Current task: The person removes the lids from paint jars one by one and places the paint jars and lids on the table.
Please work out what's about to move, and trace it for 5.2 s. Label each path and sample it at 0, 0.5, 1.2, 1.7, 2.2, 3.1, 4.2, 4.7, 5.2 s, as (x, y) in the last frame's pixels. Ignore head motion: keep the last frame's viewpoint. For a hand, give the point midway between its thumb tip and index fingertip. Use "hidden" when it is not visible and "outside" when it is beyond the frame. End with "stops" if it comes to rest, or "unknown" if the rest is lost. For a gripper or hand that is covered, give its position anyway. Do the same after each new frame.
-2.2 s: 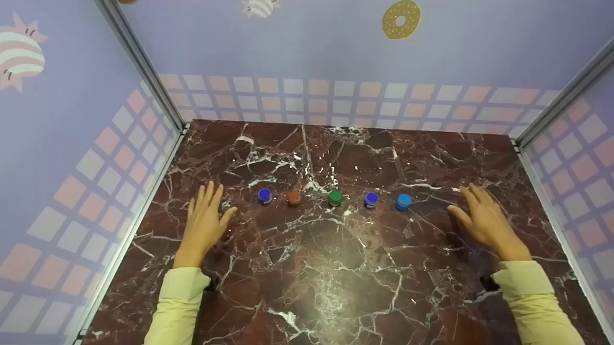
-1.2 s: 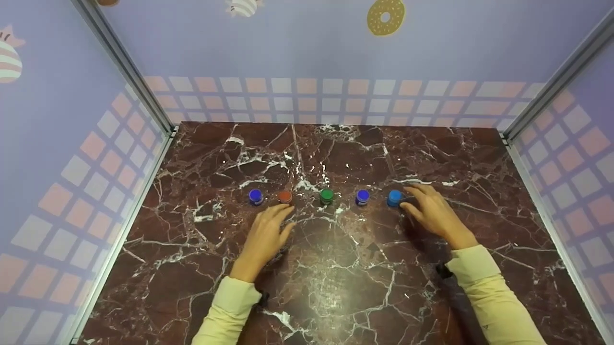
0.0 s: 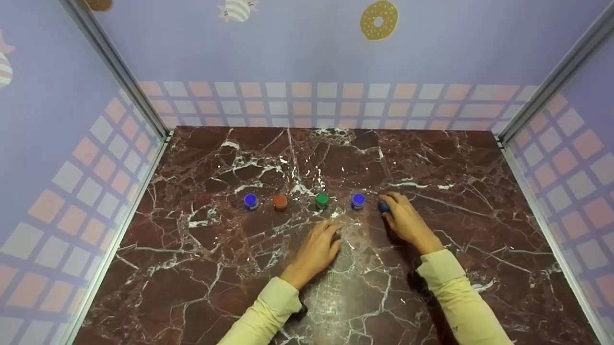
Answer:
light blue paint jar: (383, 207) (374, 224) (350, 247) (338, 255) (332, 258) (331, 256) hidden (332, 259) (331, 258)
light blue jar lid: (383, 204) (375, 222) (351, 245) (340, 252) (334, 255) (333, 254) hidden (334, 256) (333, 256)
left hand: (338, 228) (341, 235) (338, 244) (333, 249) (329, 254) (327, 255) (331, 255) (332, 256) (326, 253)
right hand: (378, 201) (370, 216) (346, 238) (336, 248) (330, 249) (331, 251) (329, 257) (337, 238) (327, 250)

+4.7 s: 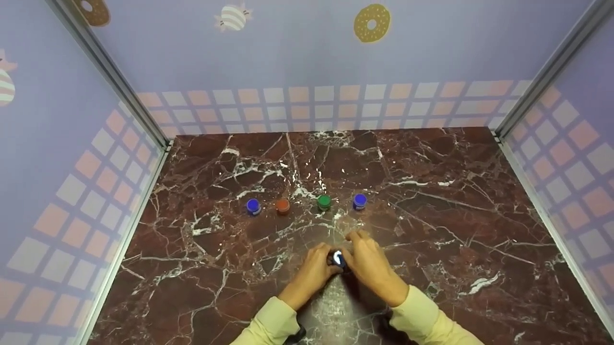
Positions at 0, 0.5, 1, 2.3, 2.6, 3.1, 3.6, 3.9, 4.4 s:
right hand: (341, 239) (331, 251) (330, 254) (342, 237) (338, 241) (333, 252) (331, 254) (330, 258) (332, 261)

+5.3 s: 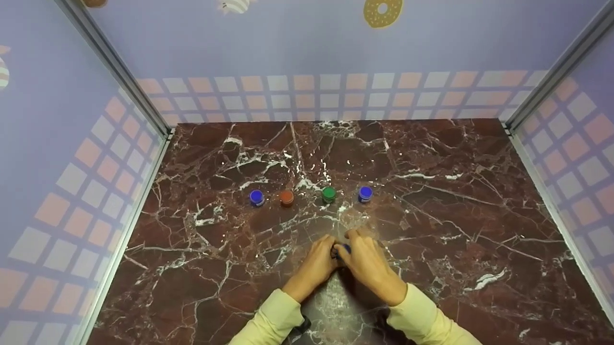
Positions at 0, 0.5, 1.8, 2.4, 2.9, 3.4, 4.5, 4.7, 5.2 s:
right hand: (339, 238) (339, 244) (336, 253) (339, 238) (340, 246) (336, 250) (341, 241) (339, 245) (339, 246)

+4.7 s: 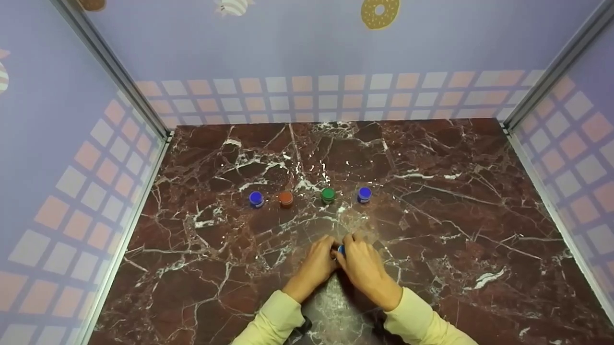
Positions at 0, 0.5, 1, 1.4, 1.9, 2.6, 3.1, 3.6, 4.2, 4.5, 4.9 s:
right hand: (338, 245) (339, 247) (335, 257) (336, 251) (342, 233) (339, 249) (339, 250) (337, 248) (339, 241) (338, 246) (340, 248)

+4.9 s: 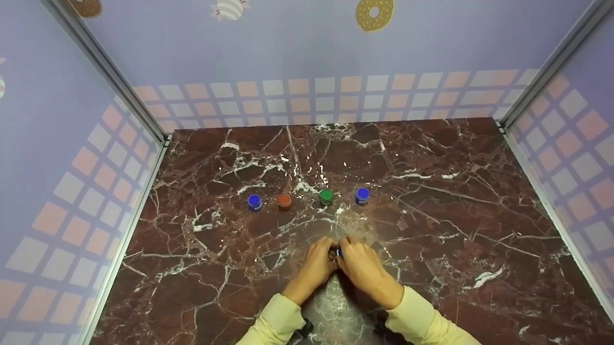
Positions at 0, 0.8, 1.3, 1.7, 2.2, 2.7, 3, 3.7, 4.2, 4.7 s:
light blue paint jar: (337, 253) (338, 255) (341, 255) (342, 255) (343, 255) (351, 255) (363, 252) (385, 236) (394, 226) (399, 214)
light blue jar lid: (339, 252) (344, 251) (348, 250) (357, 249) (381, 255) (414, 262) (415, 266) (422, 269) stops
left hand: (334, 252) (339, 253) (341, 252) (339, 252) (341, 253) (349, 251) (361, 248) (382, 234) (391, 223) (397, 211)
right hand: (339, 250) (338, 249) (345, 245) (353, 243) (377, 249) (405, 255) (406, 262) (412, 264) stops

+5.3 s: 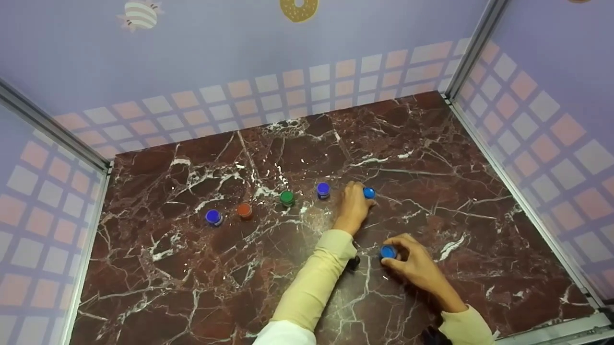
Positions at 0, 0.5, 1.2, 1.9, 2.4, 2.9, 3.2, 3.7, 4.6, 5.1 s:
light blue jar lid: (388, 252) (390, 247) (388, 230) (377, 216) (373, 212) stops
indigo paint jar: (323, 190) (323, 190) (323, 190) (323, 190) (323, 190) (323, 190) (324, 190) (324, 189) (326, 204) (327, 226)
left hand: (366, 193) (366, 190) (366, 190) (330, 175) (315, 182) (320, 185) (321, 183) (322, 183) (323, 201) (325, 223)
right hand: (379, 248) (381, 243) (380, 226) (371, 211) (367, 209) stops

